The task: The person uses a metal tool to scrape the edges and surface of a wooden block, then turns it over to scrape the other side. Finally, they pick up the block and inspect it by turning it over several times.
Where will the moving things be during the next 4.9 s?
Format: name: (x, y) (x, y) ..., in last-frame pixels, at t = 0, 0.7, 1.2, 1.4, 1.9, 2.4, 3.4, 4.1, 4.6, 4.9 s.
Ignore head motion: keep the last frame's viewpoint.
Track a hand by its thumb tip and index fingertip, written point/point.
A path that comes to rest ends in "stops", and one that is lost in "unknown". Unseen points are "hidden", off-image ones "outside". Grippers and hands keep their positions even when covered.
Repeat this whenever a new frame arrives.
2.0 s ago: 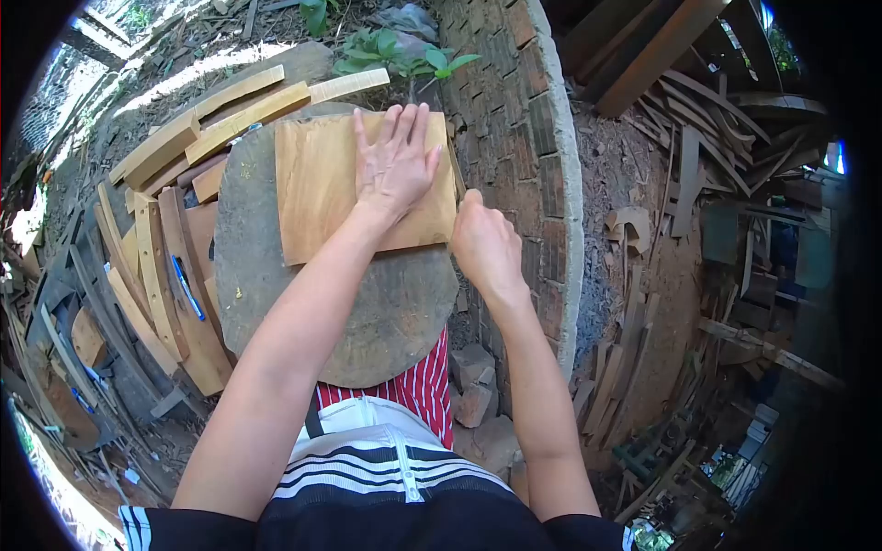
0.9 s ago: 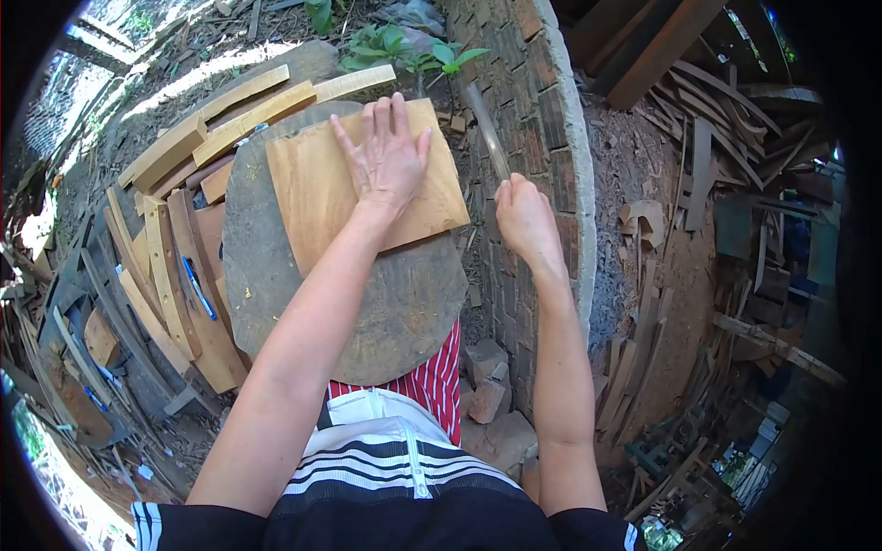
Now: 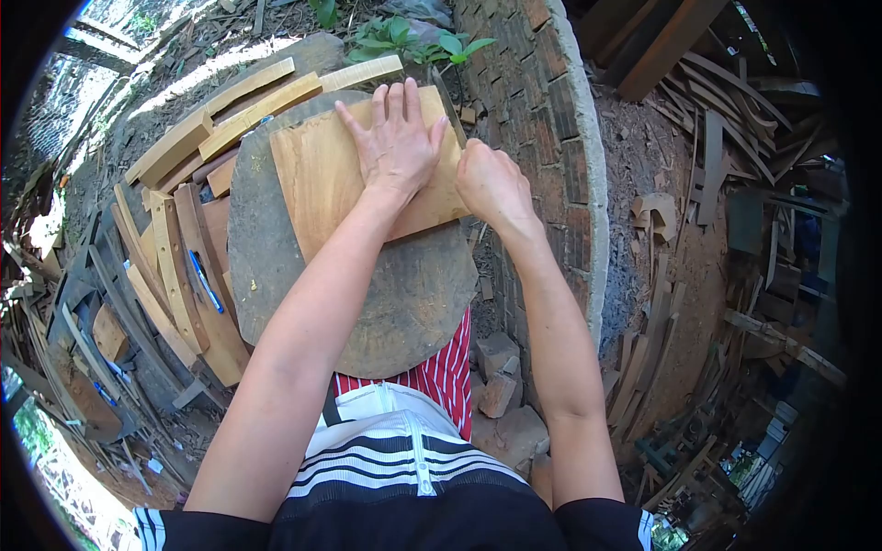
long metal file: (453, 117) (454, 123) (467, 149) (473, 148) (471, 148) (477, 132) (464, 136) (463, 139) (464, 134) (460, 130)
left hand: (437, 119)/(410, 81) (440, 120)/(412, 84) (445, 123)/(421, 87) (450, 125)/(430, 89) (455, 127)/(435, 92) (448, 122)/(432, 87) (439, 118)/(418, 86) stops
right hand: (471, 164)/(474, 164) (475, 168)/(478, 170) (477, 187)/(480, 191) (482, 185)/(486, 188) (477, 188)/(483, 191) (489, 185)/(492, 196) (480, 180)/(483, 181) (484, 180)/(485, 181) (479, 173)/(483, 176) (473, 163)/(477, 163)

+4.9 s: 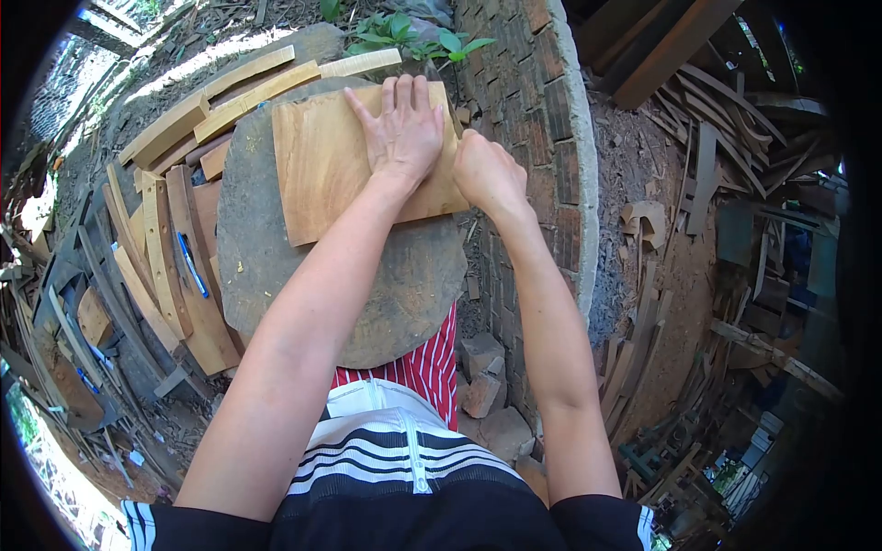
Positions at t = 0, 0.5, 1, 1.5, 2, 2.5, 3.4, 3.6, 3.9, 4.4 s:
square wooden block: (369, 160) (369, 159) (368, 159) (369, 159) (368, 160) (370, 159) (368, 161) (370, 158) (371, 159) (363, 131)
long metal file: (456, 120) (465, 148) (458, 125) (462, 139) (462, 147) (509, 144) (460, 138) (465, 150) (546, 200) (566, 213)
left hand: (438, 106)/(417, 77) (436, 109)/(416, 82) (438, 105)/(420, 76) (438, 104)/(419, 77) (436, 108)/(417, 79) (437, 105)/(419, 77) (437, 108)/(420, 80) (436, 106)/(419, 80) (437, 112)/(409, 75) (448, 148)/(494, 136)
right hand: (467, 152)/(471, 154) (481, 196)/(485, 204) (466, 158)/(473, 158) (476, 181)/(481, 179) (475, 199)/(480, 196) (529, 206)/(530, 216) (473, 181)/(476, 182) (482, 213)/(487, 212) (541, 258)/(540, 264) (550, 278)/(545, 283)

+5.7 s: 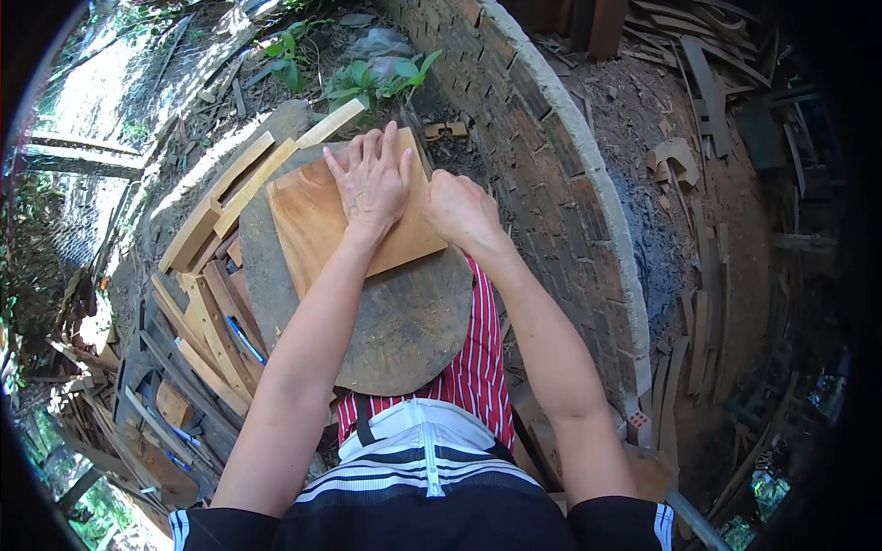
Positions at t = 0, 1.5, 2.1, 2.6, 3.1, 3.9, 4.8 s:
long metal file: (425, 160) (435, 176) (437, 183) (423, 158) (445, 193) (431, 169) (447, 207)
left hand: (408, 152)/(389, 124) (400, 134)/(379, 122) (401, 132)/(378, 119) (401, 133)/(380, 119) (406, 136)/(386, 123) (407, 133)/(388, 119) (415, 136)/(396, 124)
right hand: (436, 200)/(439, 200) (461, 218)/(468, 217) (464, 223)/(469, 223) (443, 192)/(448, 190) (464, 235)/(468, 233) (456, 213)/(460, 211) (467, 259)/(473, 257)

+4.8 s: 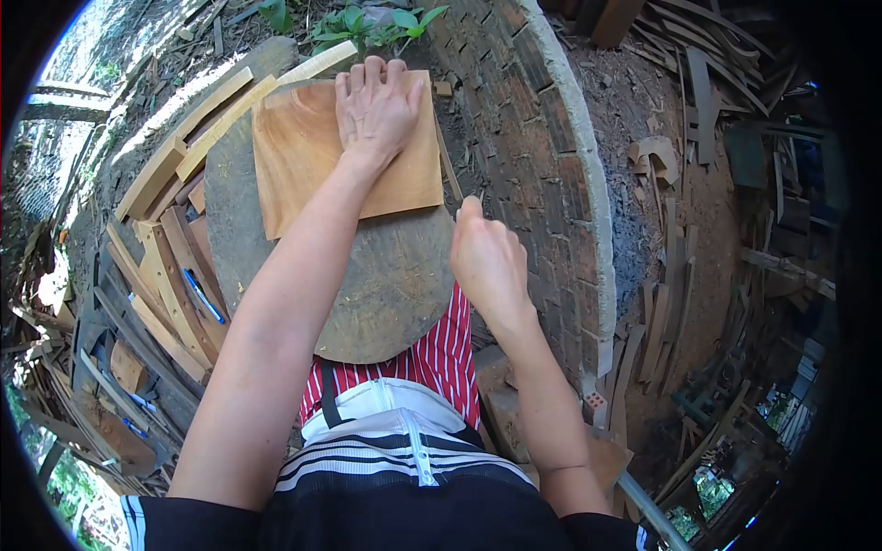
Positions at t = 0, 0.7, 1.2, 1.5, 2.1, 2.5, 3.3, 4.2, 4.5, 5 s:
long metal file: (448, 163) (450, 163) (440, 131) (438, 130) (446, 161) (444, 144) (447, 157) (427, 113) (421, 106) (440, 150)
left hand: (420, 83)/(401, 67) (418, 84)/(400, 70) (419, 83)/(401, 67) (420, 82)/(401, 66) (421, 83)/(401, 67) (422, 83)/(401, 67) (431, 90)/(414, 75) (398, 67)/(372, 68) stops
right hand: (464, 222)/(469, 220) (466, 223)/(472, 222) (452, 167)/(459, 166) (447, 164)/(453, 163) (462, 212)/(465, 208) (456, 195)/(462, 190) (459, 203)/(463, 201) (446, 158)/(451, 158) (437, 140)/(440, 139) (473, 217)/(474, 217)

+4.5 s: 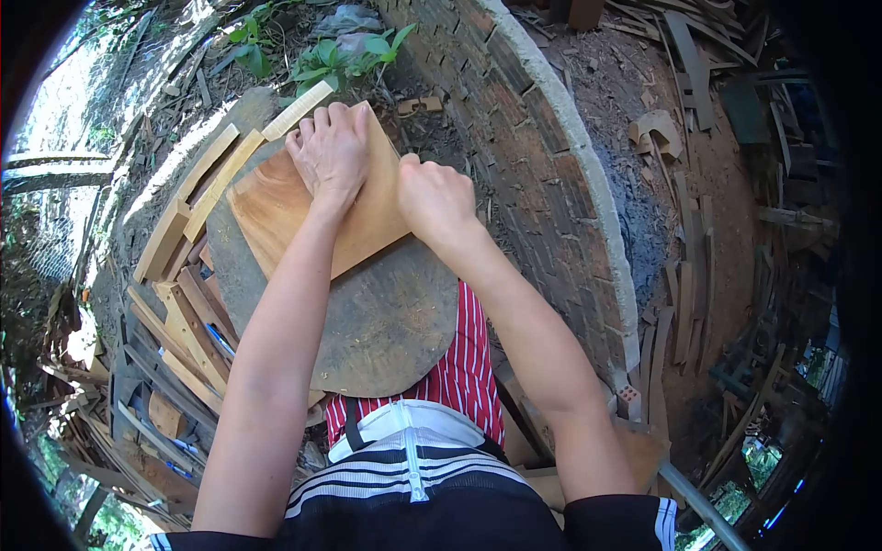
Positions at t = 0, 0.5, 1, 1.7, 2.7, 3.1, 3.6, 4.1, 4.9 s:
long metal file: (393, 146) (418, 187) (400, 159) (404, 166) (412, 175) (405, 158) (431, 206) (409, 165) (425, 194)
right hand: (415, 177)/(418, 175) (461, 249)/(463, 248) (435, 206)/(437, 205) (426, 202)/(427, 198) (438, 217)/(443, 214) (426, 199)/(435, 192) (461, 252)/(465, 248) (437, 207)/(439, 200) (457, 241)/(459, 236)

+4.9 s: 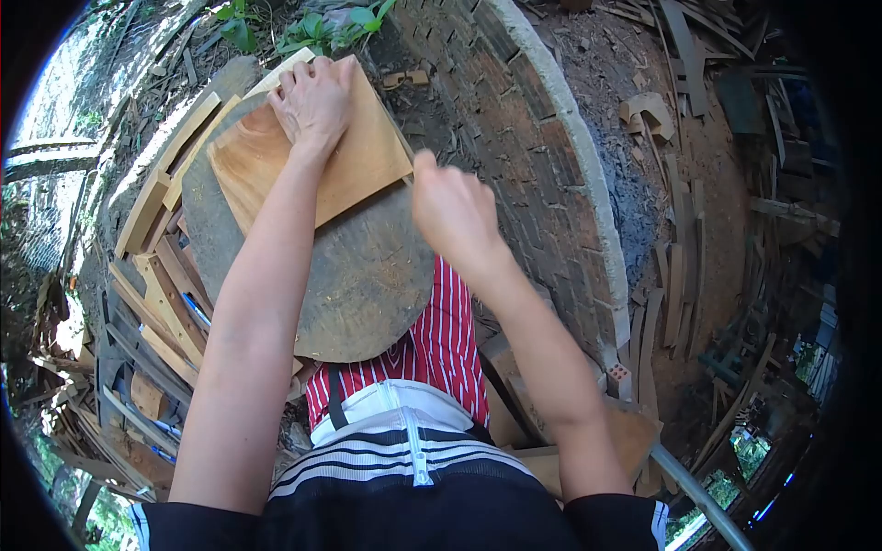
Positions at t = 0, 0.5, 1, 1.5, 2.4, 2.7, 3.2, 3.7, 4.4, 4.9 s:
long metal file: (400, 138) (401, 139) (398, 128) (403, 143) (411, 151) (408, 146) (391, 119) (397, 131) (388, 111) (400, 123)
right hand: (433, 186)/(436, 183) (423, 179)/(428, 175) (427, 169)/(431, 165) (429, 189)/(434, 185) (445, 205)/(448, 205) (439, 189)/(442, 186) (412, 153)/(412, 150) (425, 162)/(428, 157) (408, 138)/(414, 136) (429, 164)/(433, 162)

